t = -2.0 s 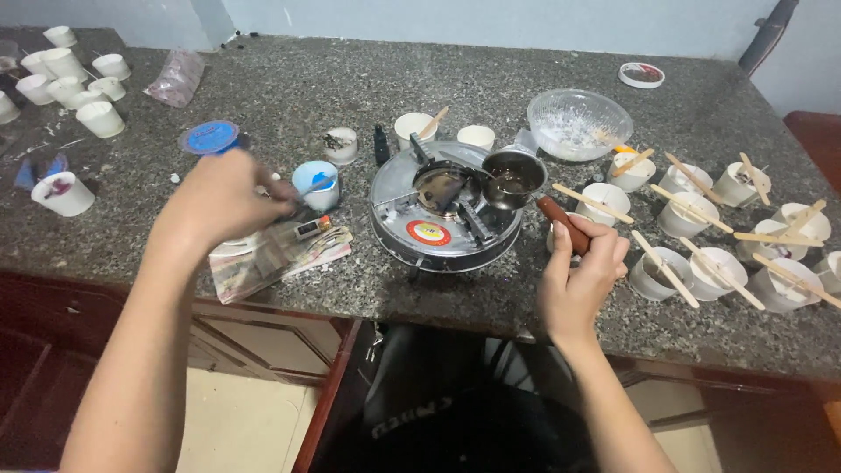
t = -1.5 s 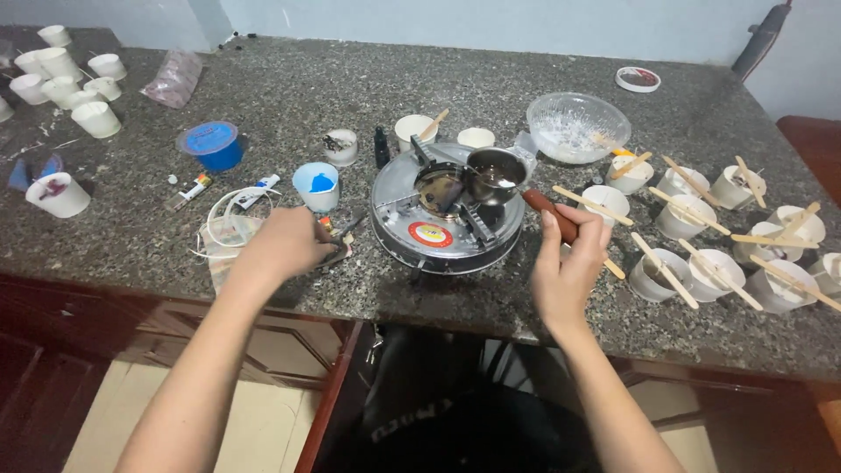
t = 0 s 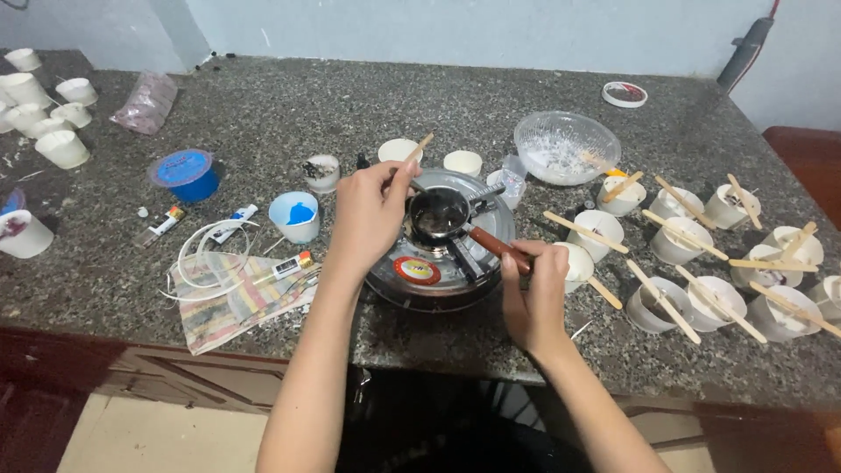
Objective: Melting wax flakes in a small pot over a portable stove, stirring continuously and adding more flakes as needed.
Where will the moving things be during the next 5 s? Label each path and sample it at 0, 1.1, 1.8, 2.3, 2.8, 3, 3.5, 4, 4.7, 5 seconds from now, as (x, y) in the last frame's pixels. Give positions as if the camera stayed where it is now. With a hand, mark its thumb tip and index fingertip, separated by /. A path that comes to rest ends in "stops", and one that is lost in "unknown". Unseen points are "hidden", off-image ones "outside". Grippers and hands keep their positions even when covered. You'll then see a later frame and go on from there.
metal spoon: (415, 187) (419, 200) (426, 200) (426, 202) (412, 199) (417, 200) (418, 203) (405, 198) (408, 198) (415, 201)
left hand: (408, 166)/(420, 178) (426, 208)/(429, 198) (432, 189)/(445, 199) (417, 180)/(434, 203) (400, 174)/(416, 199) (410, 179)/(429, 204) (410, 185)/(429, 204) (397, 175)/(416, 199) (399, 177)/(415, 199) (408, 183)/(422, 204)
right hand: (507, 259)/(514, 246) (504, 258)/(525, 249) (508, 259)/(526, 250) (515, 258)/(527, 247) (515, 259)/(528, 245) (514, 259)/(527, 245) (509, 260)/(527, 246) (484, 278)/(508, 259) (489, 289)/(506, 267) (490, 285)/(509, 263)

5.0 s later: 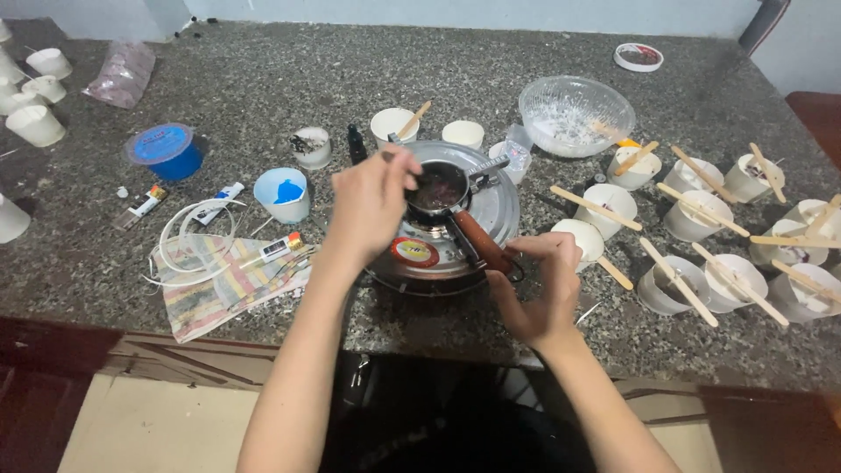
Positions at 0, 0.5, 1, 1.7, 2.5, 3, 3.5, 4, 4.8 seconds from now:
left hand: (401, 157)/(418, 181) (396, 149)/(415, 174) (400, 151)/(415, 179) (409, 146)/(423, 181) (403, 156)/(424, 183) (403, 154)/(422, 182) (399, 151)/(413, 177) (393, 146)/(413, 180) (386, 146)/(404, 178)
right hand: (491, 268)/(512, 245) (488, 270)/(510, 245) (491, 271)/(509, 248) (484, 272)/(499, 251) (484, 278)/(503, 254) (486, 287)/(504, 254) (484, 284)/(502, 255) (484, 281)/(500, 254) (477, 272)/(497, 252)

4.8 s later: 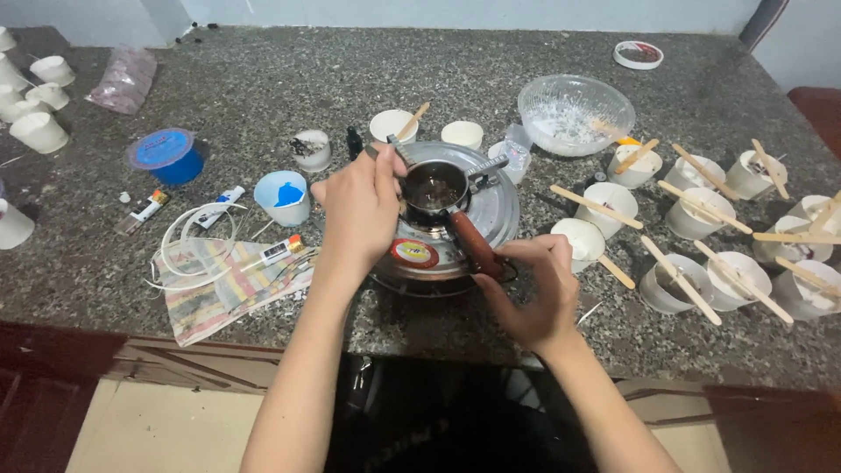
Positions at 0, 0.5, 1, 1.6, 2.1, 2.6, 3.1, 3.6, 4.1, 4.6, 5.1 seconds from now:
metal spoon: (398, 176) (406, 182) (408, 180) (401, 177) (401, 174) (404, 173) (409, 174) (412, 179) (414, 176) (407, 169) (421, 175)
left hand: (385, 149)/(403, 180) (389, 150)/(411, 182) (397, 150)/(416, 183) (385, 148)/(407, 179) (390, 146)/(406, 178) (395, 145)/(411, 180) (396, 152)/(412, 183) (398, 154)/(415, 185) (404, 157)/(421, 187) (404, 142)/(412, 172) (431, 174)/(427, 181)

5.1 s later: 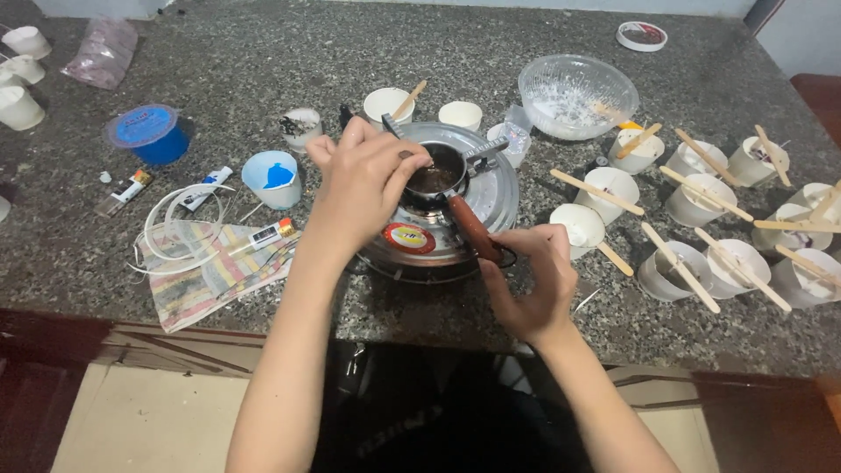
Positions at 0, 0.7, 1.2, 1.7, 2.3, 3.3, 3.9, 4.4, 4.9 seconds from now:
metal spoon: (415, 159) (394, 149) (394, 164) (391, 165) (379, 142) (381, 156) (379, 144) (384, 162) (384, 167)
left hand: (426, 158)/(422, 165) (395, 130)/(402, 154) (363, 139)/(377, 153) (351, 138)/(369, 174) (335, 115)/(348, 146) (340, 135)/(351, 156) (337, 121)/(348, 138) (354, 142)/(358, 161) (355, 150)/(363, 169)

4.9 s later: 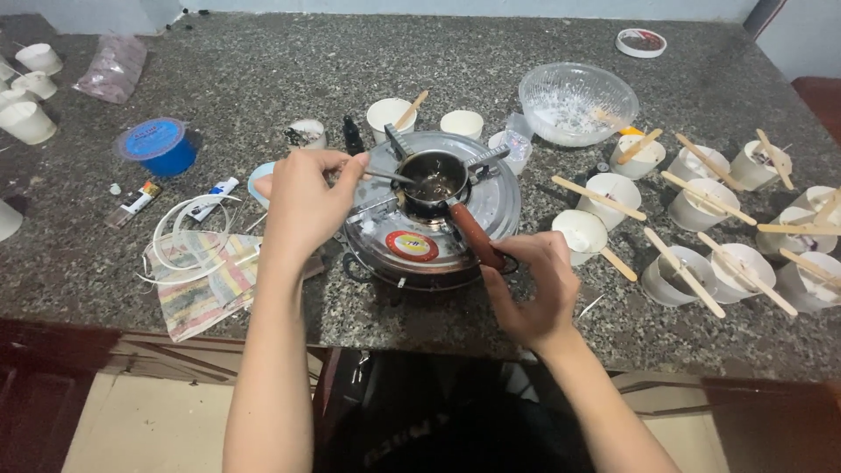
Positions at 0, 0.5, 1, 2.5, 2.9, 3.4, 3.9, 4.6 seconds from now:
metal spoon: (386, 176) (399, 158) (411, 163) hidden hidden hidden hidden hidden
left hand: (358, 160)/(366, 179) (386, 137)/(398, 138) (403, 137)/(421, 158) (429, 163)/(432, 189) (414, 159)/(413, 188) (414, 160)/(417, 187) (432, 165)/(426, 194) (435, 165)/(429, 193)

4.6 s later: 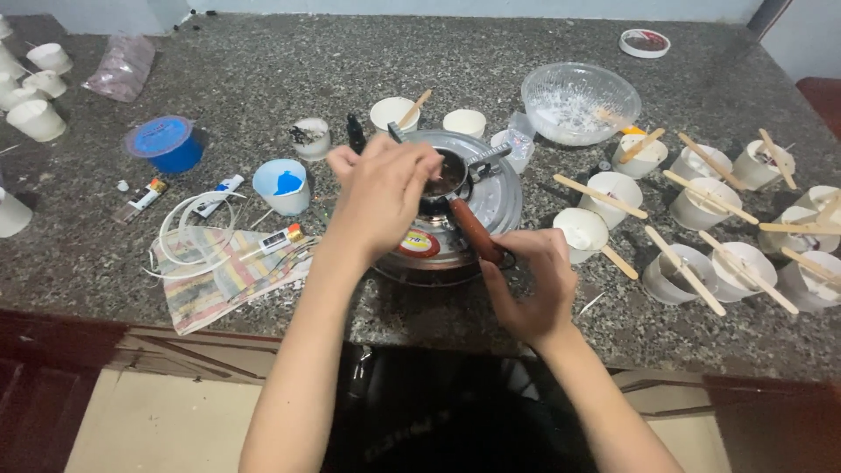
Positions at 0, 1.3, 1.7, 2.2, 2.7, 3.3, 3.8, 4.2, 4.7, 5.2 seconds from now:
white paper cup: (464, 125) (464, 125) (464, 125) (464, 125) (466, 110) (467, 95) (556, 55) (496, 52) (479, 127) (489, 123)
translucent white plastic cup: hidden hidden hidden hidden hidden (470, 107) (571, 70) (587, 101) (611, 134) (561, 261)
left hand: (436, 160)/(430, 188) (314, 116)/(297, 129) (296, 109)/(277, 121) (474, 110)/(444, 103) (473, 133)/(474, 107) (496, 102)/(477, 87) (565, 56)/(561, 64) (497, 35)/(493, 39) (499, 113)/(480, 91) (451, 21)/(457, 6)
right hand: (483, 262)/(495, 239) (478, 263)/(495, 239) (495, 270)/(514, 230) (517, 266)/(531, 232) (517, 279)/(519, 241) (530, 284)/(514, 252) (521, 93)/(544, 53) (546, 117)/(591, 71) (560, 171)/(624, 90) (535, 308)/(540, 214)

